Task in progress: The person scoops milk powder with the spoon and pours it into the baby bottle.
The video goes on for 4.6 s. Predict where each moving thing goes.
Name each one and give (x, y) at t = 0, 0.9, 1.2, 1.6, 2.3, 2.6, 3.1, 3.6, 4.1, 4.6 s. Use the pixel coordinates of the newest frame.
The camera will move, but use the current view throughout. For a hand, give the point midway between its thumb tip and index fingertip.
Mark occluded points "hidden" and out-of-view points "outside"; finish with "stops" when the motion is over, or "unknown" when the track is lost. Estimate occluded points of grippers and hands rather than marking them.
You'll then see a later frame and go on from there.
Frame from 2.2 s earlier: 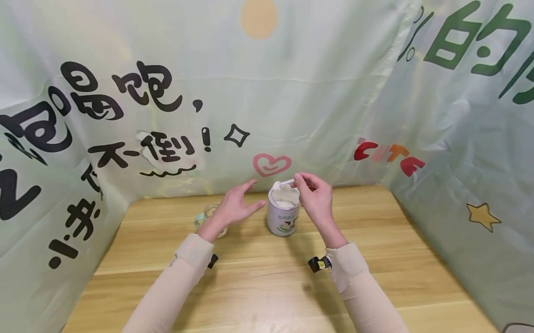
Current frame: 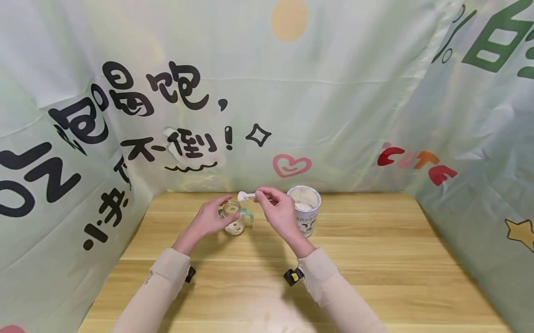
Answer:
small white plastic measuring spoon: (249, 196) (241, 199) (239, 201) (237, 204) stops
right hand: (259, 193) (252, 198) (250, 201) (250, 203) (253, 206) (254, 207) (254, 206) (253, 206) (256, 209) (257, 210)

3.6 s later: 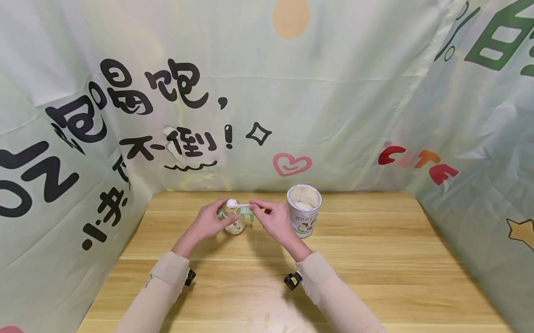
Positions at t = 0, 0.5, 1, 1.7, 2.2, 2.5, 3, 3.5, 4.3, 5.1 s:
small white plastic measuring spoon: (238, 205) (239, 205) (238, 207) (239, 206) (241, 204) (246, 200) (264, 192) (294, 186) (311, 199) (308, 199)
right hand: (253, 205) (257, 208) (257, 210) (257, 205) (259, 202) (265, 198) (285, 191) (317, 186) (330, 192) (323, 196)

